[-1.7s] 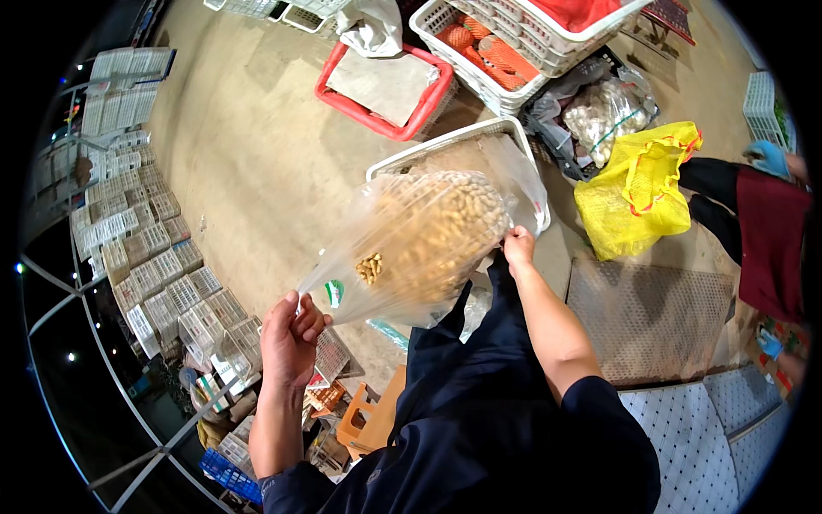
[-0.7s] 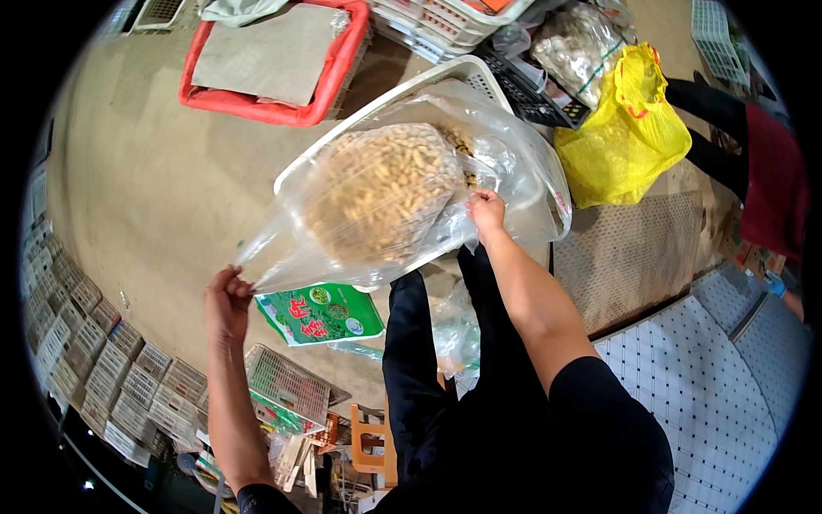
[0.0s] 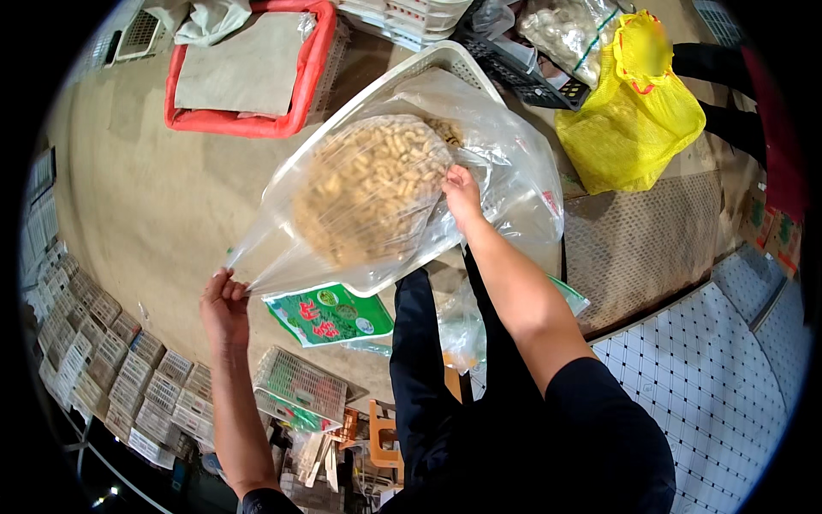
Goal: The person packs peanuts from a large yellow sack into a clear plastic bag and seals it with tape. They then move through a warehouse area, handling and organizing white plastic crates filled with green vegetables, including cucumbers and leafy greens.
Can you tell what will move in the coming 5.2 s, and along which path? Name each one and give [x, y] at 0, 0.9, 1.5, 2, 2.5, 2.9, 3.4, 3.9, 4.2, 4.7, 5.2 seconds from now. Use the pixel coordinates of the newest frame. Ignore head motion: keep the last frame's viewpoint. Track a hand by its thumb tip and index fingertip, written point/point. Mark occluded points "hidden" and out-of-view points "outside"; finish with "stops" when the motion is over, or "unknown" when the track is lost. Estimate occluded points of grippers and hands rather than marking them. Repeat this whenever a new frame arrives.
clear plastic bag of peanuts: [372, 190] [360, 154] [383, 203] [390, 197] stops
roll of clear tape: hidden hidden [484, 498] [484, 498] [484, 498] [484, 498] [488, 486] outside outside outside outside
left hand: [221, 273]/[227, 275] [236, 217]/[261, 207] [506, 338]/[501, 310] [506, 430]/[506, 417] outside outside outside outside outside outside outside
right hand: [444, 182]/[450, 166] [470, 407]/[467, 403] [421, 470]/[419, 466] [427, 479]/[426, 476] [424, 495]/[424, 494] [470, 501]/[472, 501] [484, 486]/[486, 484] outside outside outside outside

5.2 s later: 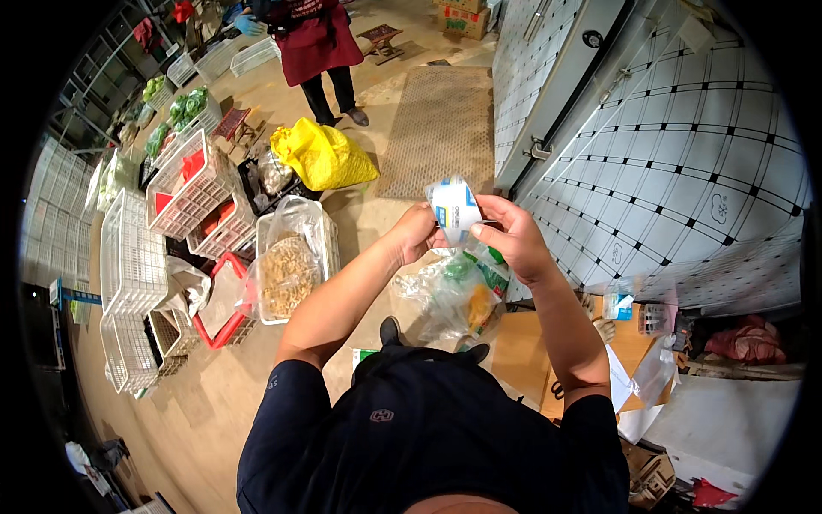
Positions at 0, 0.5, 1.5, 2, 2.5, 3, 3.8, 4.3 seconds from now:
roll of clear tape: [453, 211] [454, 205] [448, 219] [447, 219] [444, 222] [440, 229] stops
left hand: [450, 205]/[463, 208] [455, 218]/[473, 226] [438, 219]/[446, 211] [431, 213]/[432, 203] [430, 212]/[429, 204] [431, 220]/[426, 219] [422, 220]/[413, 218] [422, 224]/[414, 220]
right hand: [477, 228]/[469, 202] [476, 217]/[464, 193] [458, 216]/[450, 203] [455, 220]/[454, 207] [454, 233]/[451, 210] [464, 234]/[461, 220] [466, 227]/[464, 220] [468, 232]/[468, 226]

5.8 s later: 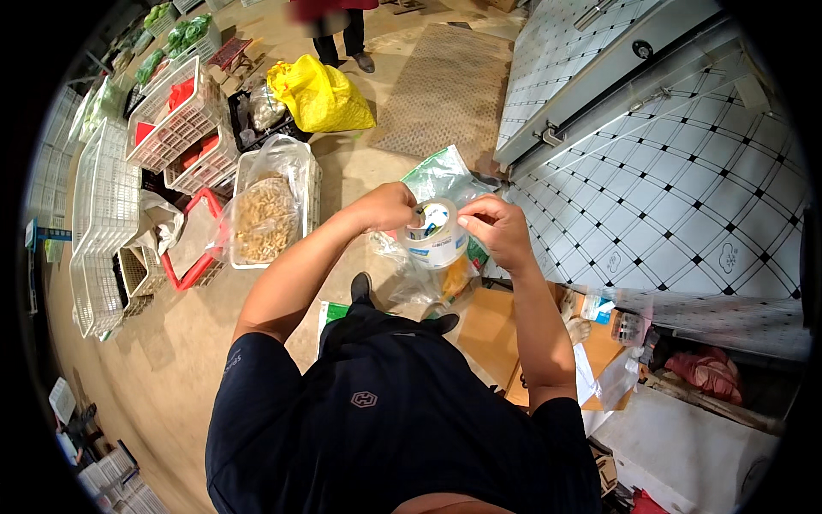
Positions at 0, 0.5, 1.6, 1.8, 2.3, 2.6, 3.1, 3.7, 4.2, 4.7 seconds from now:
roll of clear tape: [433, 233] [444, 214] [433, 223] [429, 237] [458, 264] [515, 331] [602, 366] [586, 342] [584, 331] [584, 331]
strip of clear tape: hidden hidden [489, 216] [499, 234] [571, 358] [609, 448] [629, 467] [617, 464] [609, 422] [509, 329]
left hand: [418, 223]/[413, 220] [430, 205]/[429, 189] [452, 210]/[439, 217] [452, 227]/[456, 207] [513, 310]/[534, 282] [583, 409]/[608, 396] [633, 421]/[644, 419] [600, 368]/[605, 370] [587, 378]/[589, 369] [508, 246]/[526, 277]
right hand: [464, 221]/[463, 216] [477, 195]/[476, 195] [513, 210]/[512, 214] [533, 233]/[540, 232] [607, 364]/[615, 370] [622, 491]/[622, 499] [628, 510]/outside [615, 478]/[613, 480] [597, 430]/[604, 434] [539, 290]/[552, 289]

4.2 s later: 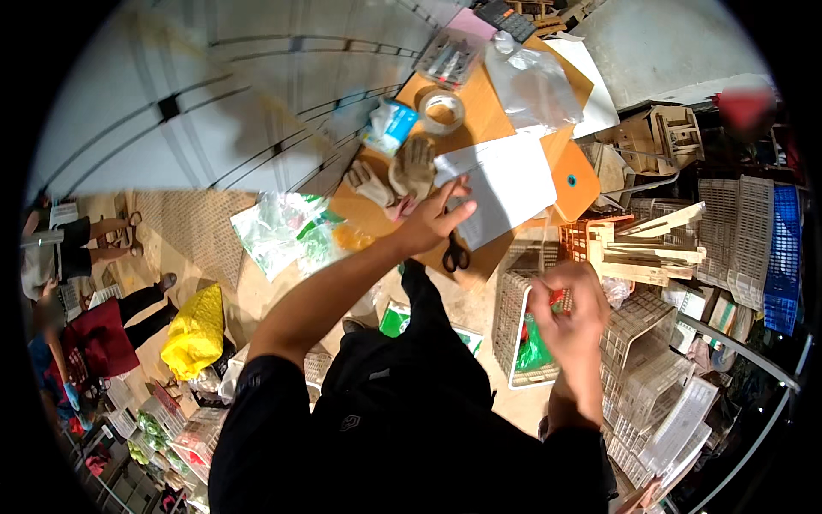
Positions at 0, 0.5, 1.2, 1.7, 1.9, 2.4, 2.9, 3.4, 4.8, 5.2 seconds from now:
strip of clear tape: [545, 251] [321, 367] [226, 407] [256, 404] [258, 397] hidden hidden hidden hidden hidden
left hand: [467, 207]/[466, 180] [228, 383]/[259, 354] [235, 414]/[235, 415] [252, 414]/[251, 413] [252, 406]/[253, 406] [251, 381]/[253, 381] [260, 388]/[261, 389] [257, 390]/[255, 389] [261, 384]/[262, 383] [262, 386]/[260, 382]
right hand: [540, 284]/[553, 284] [245, 405]/[240, 399] [217, 399]/[211, 395] [256, 390]/[254, 385] [262, 386]/[262, 382] [262, 364]/[263, 360] [275, 370]/[278, 363] [267, 373]/[266, 369] [267, 378]/[267, 373] [267, 380]/[268, 372]

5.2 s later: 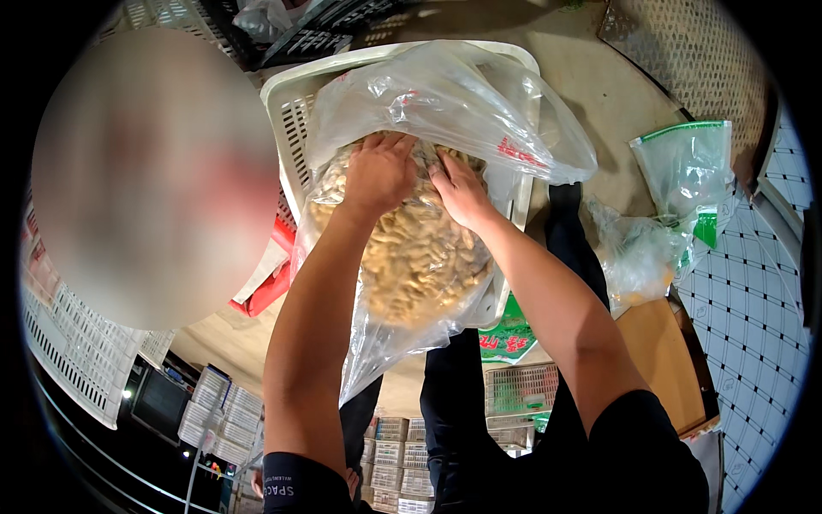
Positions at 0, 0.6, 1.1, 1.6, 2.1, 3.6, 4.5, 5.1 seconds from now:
clear plastic bag of peanuts: [408, 231] [368, 251] [389, 241] [386, 263] [392, 254] [391, 353] [400, 370] [410, 413]
white plastic crate for peanuts: [405, 182] [405, 182] [405, 182] [421, 205] [424, 146] [401, 316] [404, 361] [395, 365]
left hand: [408, 160]/[410, 138] [419, 224]/[391, 186] [475, 363]/[465, 352] [457, 308]/[458, 298] [407, 309]/[413, 291] [396, 369]/[403, 358] [555, 392]/[565, 390] [573, 396]/[577, 397]
right hand: [435, 168]/[442, 149] [431, 155]/[441, 127] [400, 140]/[411, 119] [455, 114]/[410, 57] [432, 2]/outside [426, 238]/[407, 221] [384, 349]/[376, 337] [479, 400]/[477, 385]

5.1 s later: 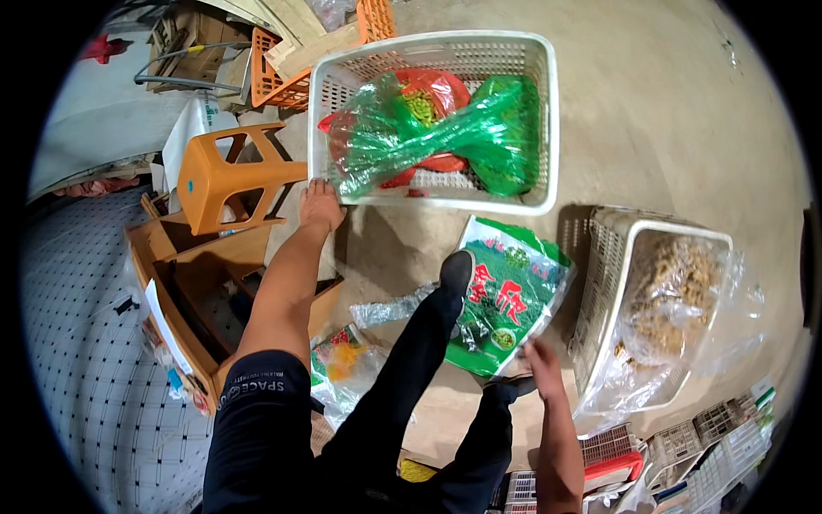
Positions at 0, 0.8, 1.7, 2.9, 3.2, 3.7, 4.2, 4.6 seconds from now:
white crate with green and red bags: [433, 125] [402, 165] hidden [308, 310] stops
green printed plastic bag: [503, 296] [503, 296] [488, 294] [341, 406] [352, 412] stops
crumpled clear plastic bag: [349, 375] [349, 375] [349, 375] [349, 375] [349, 375] [350, 387] [315, 446] [313, 317]
left hand: [341, 203]/[328, 183] [388, 294]/[384, 290] [417, 278]/[410, 260] [331, 447]/[331, 451] [370, 420]/[365, 419] [372, 385]/[373, 391] [267, 406]/[269, 413] [236, 315]/[239, 308]
right hand: [528, 348]/[529, 342] [483, 171]/[488, 160] [541, 291]/[555, 269] [423, 445]/[420, 438] [505, 440]/[510, 434] [551, 459]/[556, 454] [552, 464]/[552, 461] [577, 450]/[578, 446]

